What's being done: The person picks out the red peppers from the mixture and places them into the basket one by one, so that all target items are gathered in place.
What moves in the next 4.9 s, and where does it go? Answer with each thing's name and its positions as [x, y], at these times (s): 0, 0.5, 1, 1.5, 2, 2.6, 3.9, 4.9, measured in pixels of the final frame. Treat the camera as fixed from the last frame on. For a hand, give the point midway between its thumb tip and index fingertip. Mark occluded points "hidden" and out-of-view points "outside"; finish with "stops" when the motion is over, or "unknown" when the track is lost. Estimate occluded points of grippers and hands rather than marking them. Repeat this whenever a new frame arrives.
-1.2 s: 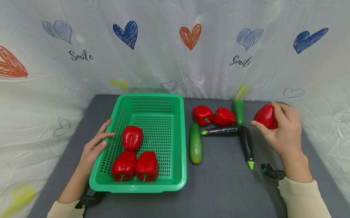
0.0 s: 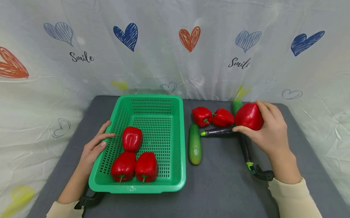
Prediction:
red bell pepper: [249, 117] [240, 116] [228, 114] [216, 113] [200, 111] [186, 113] [161, 118] [149, 125]
right hand: [244, 115] [234, 113] [224, 111] [210, 110] [193, 110] [181, 114] [155, 117] [144, 122]

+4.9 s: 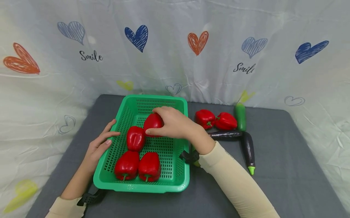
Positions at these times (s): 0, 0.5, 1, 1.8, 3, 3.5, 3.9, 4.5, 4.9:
red bell pepper: [154, 125] [156, 131] [154, 136] [155, 139] stops
right hand: [149, 122] [151, 132] [149, 137] [148, 134] [147, 138] [147, 132] [147, 130] [154, 125] [162, 123]

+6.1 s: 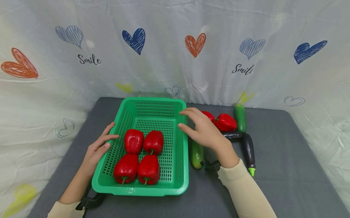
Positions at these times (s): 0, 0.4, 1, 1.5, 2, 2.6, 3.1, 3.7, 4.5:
right hand: [178, 120] [188, 116] [194, 115] [197, 119] [195, 123] [195, 123] [195, 123] [195, 122] [196, 114]

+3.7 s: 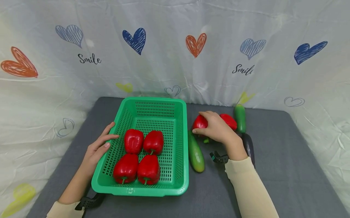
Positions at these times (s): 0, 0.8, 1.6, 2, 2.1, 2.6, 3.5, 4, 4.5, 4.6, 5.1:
red bell pepper: [202, 125] [202, 119] [204, 114] [205, 112] [204, 111] [203, 108] [191, 112] [184, 105] [173, 103] [172, 102] [157, 101]
right hand: [195, 122] [196, 114] [196, 112] [197, 111] [197, 111] [197, 108] [185, 107] [176, 104] [166, 101] [163, 100] [149, 99]

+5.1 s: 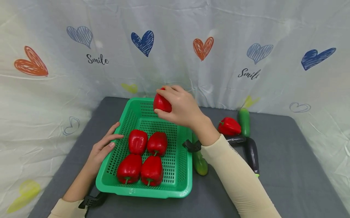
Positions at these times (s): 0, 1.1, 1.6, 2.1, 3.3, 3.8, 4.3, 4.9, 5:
red bell pepper: [164, 102] [147, 112] [147, 115] [146, 115] [144, 121] stops
right hand: [155, 101] [138, 113] [137, 114] [136, 113] [136, 120] [137, 119] [137, 120] [138, 115] [139, 114]

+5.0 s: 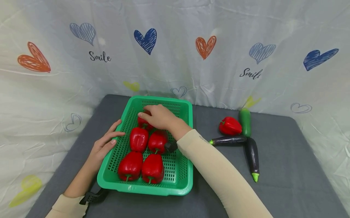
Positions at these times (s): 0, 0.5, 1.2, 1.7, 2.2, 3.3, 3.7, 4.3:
right hand: [140, 112] [143, 106] [152, 105] [154, 106] [168, 104] [195, 105] [196, 111] [211, 110]

